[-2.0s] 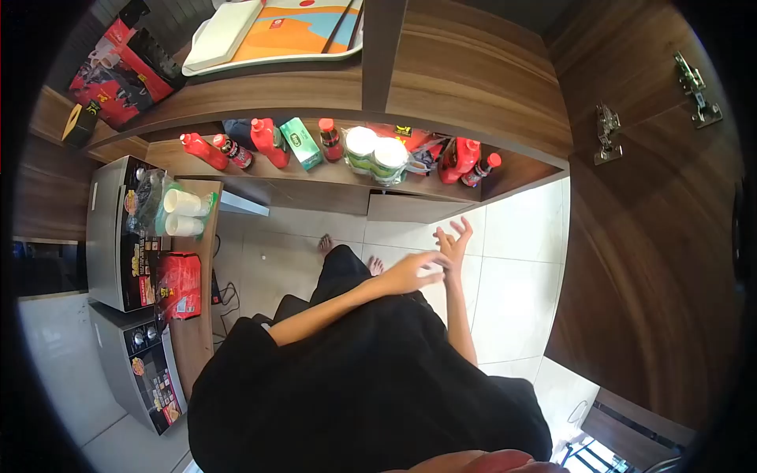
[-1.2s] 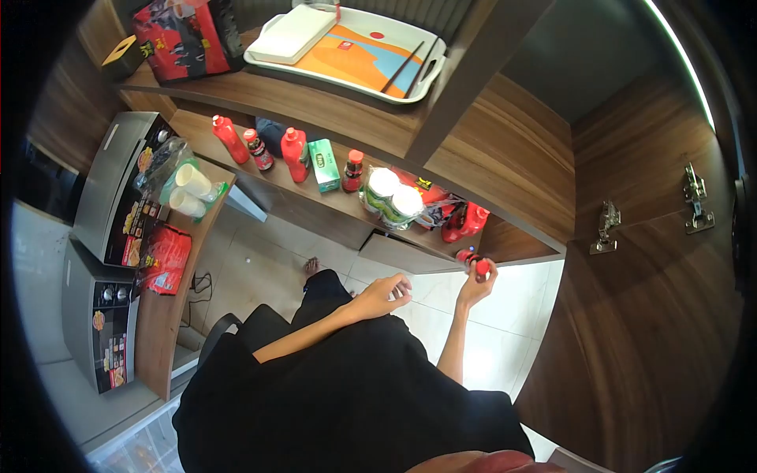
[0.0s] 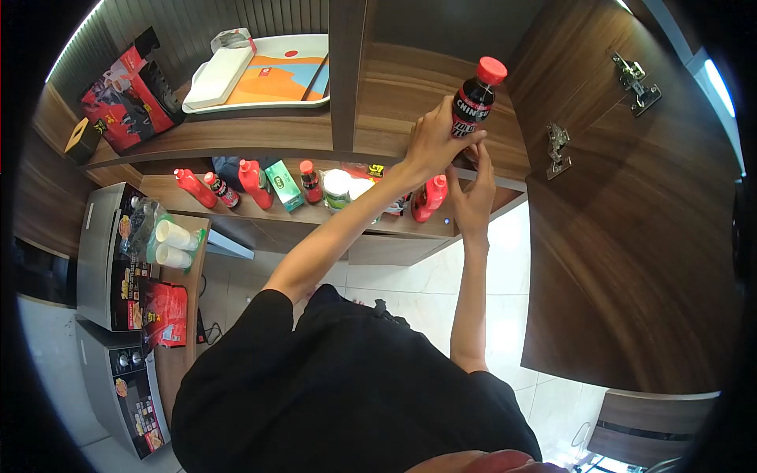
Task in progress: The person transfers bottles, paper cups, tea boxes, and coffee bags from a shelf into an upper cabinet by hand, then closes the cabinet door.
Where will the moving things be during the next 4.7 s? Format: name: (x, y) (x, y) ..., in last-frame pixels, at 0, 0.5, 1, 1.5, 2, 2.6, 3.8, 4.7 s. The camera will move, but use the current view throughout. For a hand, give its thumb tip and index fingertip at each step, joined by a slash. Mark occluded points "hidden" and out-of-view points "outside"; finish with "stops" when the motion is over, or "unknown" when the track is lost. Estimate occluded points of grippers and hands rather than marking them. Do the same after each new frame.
small dark sauce bottle with red cap: (473, 102) (491, 66) (507, 52) stops
large red chili sauce bottle: (429, 197) (429, 197) (429, 197) (429, 197) (429, 197) (429, 197) (423, 242) (479, 184)
left hand: (484, 136)/(463, 113) (489, 106)/(468, 67) (498, 78)/(480, 71) (505, 78)/(488, 71) (487, 102)/(479, 86) (452, 164)/(452, 137) (429, 174)/(443, 152) (465, 234)/(447, 175)
right hand: (448, 165)/(476, 137) (463, 135)/(470, 122) (484, 126)/(488, 122) (485, 125)/(489, 123) (486, 128)/(490, 126) (479, 163)/(490, 157) (415, 243)/(438, 236) (476, 202)/(527, 162)

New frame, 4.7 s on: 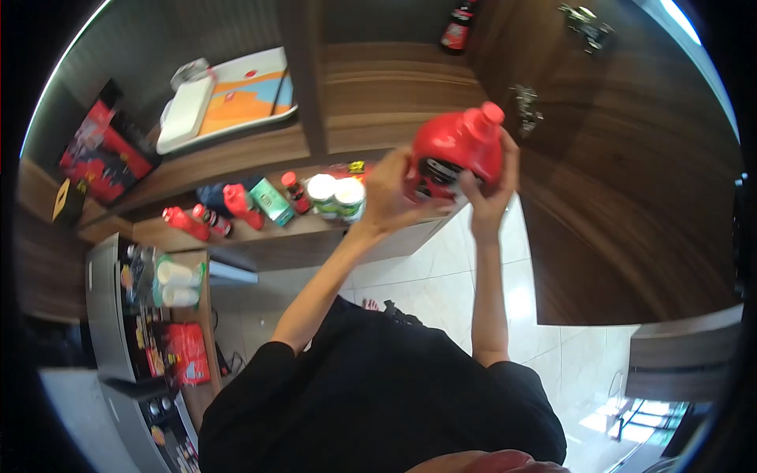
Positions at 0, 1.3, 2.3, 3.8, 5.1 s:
large red chili sauce bottle: (454, 156) (417, 26) (400, 16) stops
pack of paper cups with green label: (336, 196) (336, 196) (336, 196) (335, 197) (456, 138)
left hand: (452, 207)/(423, 155) (416, 60)/(409, 52) (396, 55)/(375, 39) (349, 246)/(333, 229) (420, 210)/(389, 161)
right hand: (454, 173)/(495, 124) (416, 78)/(429, 57) (410, 69)/(408, 56) (347, 217)/(362, 184) (490, 181)/(526, 153)

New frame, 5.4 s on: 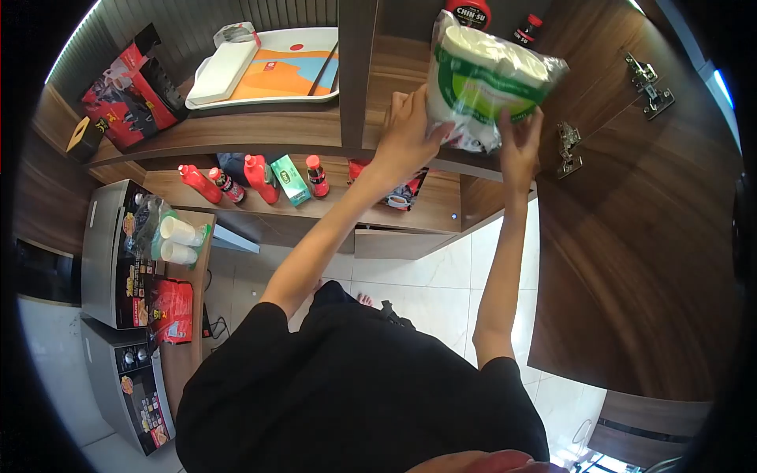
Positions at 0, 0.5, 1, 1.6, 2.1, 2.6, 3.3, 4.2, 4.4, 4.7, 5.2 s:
large red chili sauce bottle: (468, 14) (468, 14) (468, 14) (477, 24) (507, 47) (531, 55) (527, 52) (523, 57) stops
pack of paper cups with green label: (487, 85) (473, 38) (466, 30) (440, 19) (448, 24) (477, 24) stops
red and black G7 coffee bag: (400, 188) (400, 188) (400, 188) (400, 188) (400, 188) (400, 188) (400, 188) (400, 188) (382, 183) (376, 204) (419, 260)
left hand: (452, 127)/(434, 93) (446, 80)/(417, 55) (451, 71)/(412, 40) (437, 57)/(399, 43) (440, 55)/(406, 42) (462, 51)/(438, 38) (458, 64)/(447, 40) (353, 281)/(348, 263) (351, 258)/(347, 243) (350, 255)/(344, 239) (397, 307)/(394, 261)
right hand: (496, 112)/(523, 95) (463, 86)/(501, 73) (476, 82)/(490, 66) (452, 44)/(478, 30) (476, 65)/(516, 73) (499, 69)/(541, 78) (497, 73)/(526, 83) (410, 185)/(447, 173) (404, 172)/(411, 175) (401, 222)/(406, 213) (454, 259)/(462, 255)

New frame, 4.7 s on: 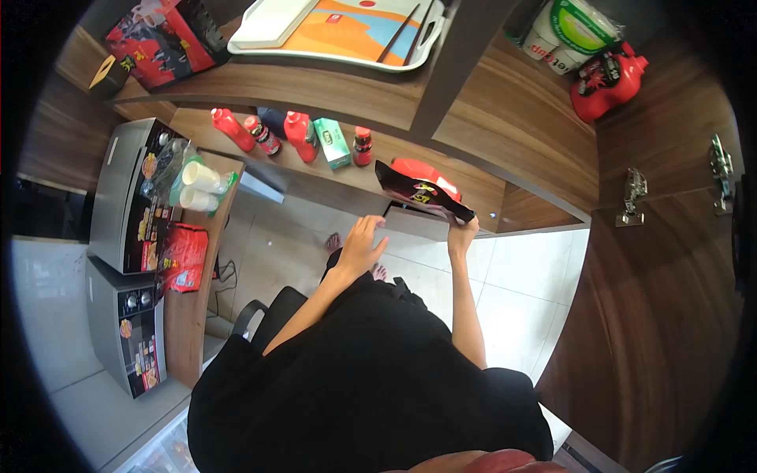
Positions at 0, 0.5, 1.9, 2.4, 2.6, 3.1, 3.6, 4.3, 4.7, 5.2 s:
red and black G7 coffee bag: (423, 192) (463, 272) (591, 63) (581, 62) stops
small dark sauce bottle with red cap: (362, 145) (362, 145) (362, 145) (362, 145) (362, 145) (361, 141) (408, 238) (562, 170) (546, 98) (513, 31)
left hand: (386, 240)/(382, 222) (421, 304)/(430, 256) (527, 98)/(519, 76) (516, 163)/(516, 126) (422, 231)/(426, 205) (372, 149)/(359, 136) (411, 248)/(405, 227) (495, 223)/(503, 194) (496, 171)/(502, 145) (498, 129)/(491, 101)
right hand: (443, 214)/(451, 206) (498, 281)/(507, 279) (549, 115)/(564, 93) (543, 135)/(546, 124) (532, 198)/(532, 190) (384, 246)/(384, 235) (397, 250)/(413, 228) (524, 158)/(554, 144) (504, 116)/(528, 100) (488, 57)/(512, 60)

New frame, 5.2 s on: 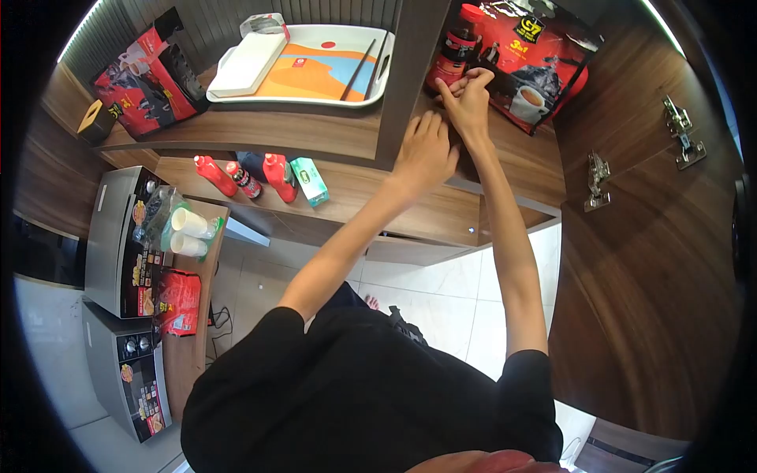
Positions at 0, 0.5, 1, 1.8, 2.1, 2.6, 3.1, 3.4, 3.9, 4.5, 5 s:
small dark sauce bottle with red cap: (455, 52) hidden hidden hidden (448, 17) stops
green Cozy tea box: (309, 181) (309, 181) (309, 181) (338, 203) (413, 264) (448, 117) (437, 64) stops
large red chili sauce bottle: (279, 176) (279, 176) (279, 176) (279, 176) (279, 176) (279, 176) (279, 176) (279, 176) (277, 176) (384, 264) (535, 176)
left hand: (455, 145)/(446, 120) (459, 144)/(447, 120) (422, 214)/(426, 198) (345, 233)/(347, 229) (385, 297)/(405, 302) (442, 187)/(467, 138) (410, 233)/(409, 212) (350, 266)/(336, 260) (292, 170)/(269, 165) (394, 277)/(385, 246) (560, 227)/(543, 155)
right hand: (439, 80)/(461, 79) (421, 73)/(421, 56) (427, 169)/(429, 148) (426, 190)/(433, 166) (478, 257)/(493, 254) (450, 205)/(466, 171) (432, 124)/(431, 101) (436, 198)/(438, 188) (363, 243)/(356, 236) (381, 299)/(412, 259) (509, 209)/(568, 186)

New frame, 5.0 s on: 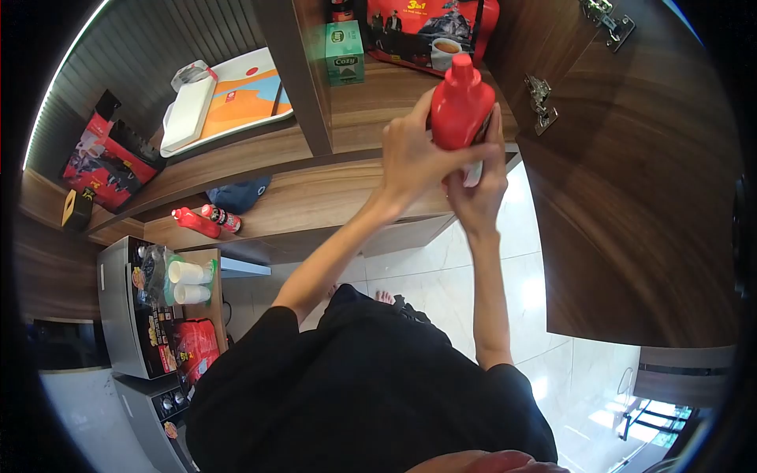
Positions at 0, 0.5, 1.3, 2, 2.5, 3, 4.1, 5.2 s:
large red chili sauce bottle: (461, 116) (497, 83) (502, 62) (502, 54) stops
red Cozy tea box: hidden hidden hidden hidden (384, 193) (425, 214) hidden (343, 21)
left hand: (495, 152)/(456, 91) (523, 114)/(492, 57) (474, 119)/(469, 101) (318, 277)/(311, 273) (329, 272)/(323, 268) (418, 263)/(405, 224) (370, 37)/(335, 11) (386, 108)/(380, 95)
right hand: (446, 156)/(494, 111) (483, 110)/(520, 77) (472, 108)/(477, 93) (387, 166)/(392, 160) (384, 214)/(376, 206) (427, 267)/(427, 251) (359, 14)/(367, 17) (396, 102)/(393, 94)

